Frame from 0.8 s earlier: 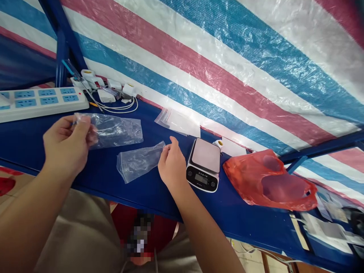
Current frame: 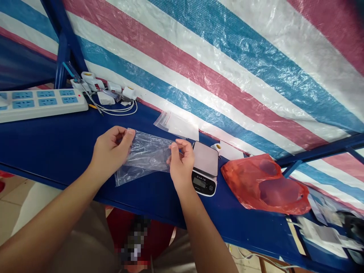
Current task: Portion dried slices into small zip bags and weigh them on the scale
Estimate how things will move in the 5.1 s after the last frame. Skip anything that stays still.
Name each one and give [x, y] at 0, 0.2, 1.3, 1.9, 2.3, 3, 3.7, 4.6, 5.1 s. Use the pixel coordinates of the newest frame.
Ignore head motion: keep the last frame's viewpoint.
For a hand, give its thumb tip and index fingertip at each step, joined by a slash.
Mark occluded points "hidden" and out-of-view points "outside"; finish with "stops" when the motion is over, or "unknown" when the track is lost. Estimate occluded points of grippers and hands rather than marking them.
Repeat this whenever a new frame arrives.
small clear zip bag: [151, 151] [148, 151] [133, 144] [137, 138] [138, 139] [131, 129] stops
small clear zip bag: [138, 171] [138, 171] [138, 171] [138, 171] [138, 171] [138, 171] [138, 171] [138, 171] [142, 188]
left hand: [136, 131]/[132, 140] [130, 130]/[128, 138] [118, 131]/[114, 129] [130, 135]/[134, 127] [129, 142]/[133, 130] [139, 163]/[145, 145] [135, 182]/[145, 163] [126, 184]/[134, 159] [123, 173]/[113, 155]
right hand: [174, 143]/[175, 143] [182, 142]/[183, 139] [134, 143]/[146, 132] [126, 147]/[140, 134] [134, 143]/[148, 132] [156, 135]/[159, 125] [118, 172]/[133, 150] [177, 191]/[172, 175] [230, 215]/[219, 214]

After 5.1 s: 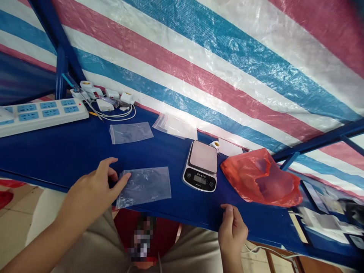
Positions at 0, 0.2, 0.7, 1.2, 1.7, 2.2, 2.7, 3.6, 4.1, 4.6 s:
small clear zip bag: [131, 133] [131, 133] [131, 133] [132, 133] [129, 138] [151, 164] [177, 124] [192, 121] [243, 252] [229, 247]
small clear zip bag: [144, 187] [146, 185] [144, 166] [135, 135] [134, 143] [147, 176] [174, 128] [194, 124] [241, 253] [226, 246]
left hand: [126, 175]/[116, 159] [129, 175]/[120, 160] [129, 151]/[120, 142] [116, 128]/[106, 120] [117, 133]/[111, 127] [143, 152]/[140, 142] [169, 110]/[166, 106] [213, 116]/[213, 112] [277, 237]/[270, 230] [248, 221]/[248, 224]
right hand: [230, 209]/[221, 209] [229, 209]/[220, 208] [228, 209]/[220, 207] [228, 209]/[220, 207] [228, 209]/[220, 207] [228, 209]/[220, 207] [229, 209]/[220, 207] [240, 215]/[237, 207] [263, 250]/[262, 237] unknown

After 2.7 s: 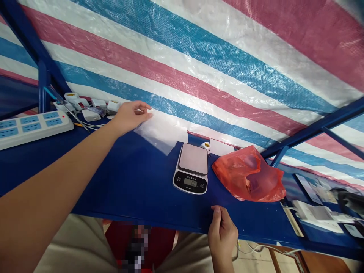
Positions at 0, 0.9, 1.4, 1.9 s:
small clear zip bag: [165, 129] [174, 126] [231, 254] [221, 250]
small clear zip bag: [158, 133] [173, 128] [229, 256] [219, 251]
left hand: [154, 116]/[152, 111] [191, 120]/[191, 115] [260, 235]/[252, 229] [237, 221]/[237, 224]
right hand: [218, 210]/[211, 209] [228, 215]/[226, 208] [249, 249]/[251, 236] unknown

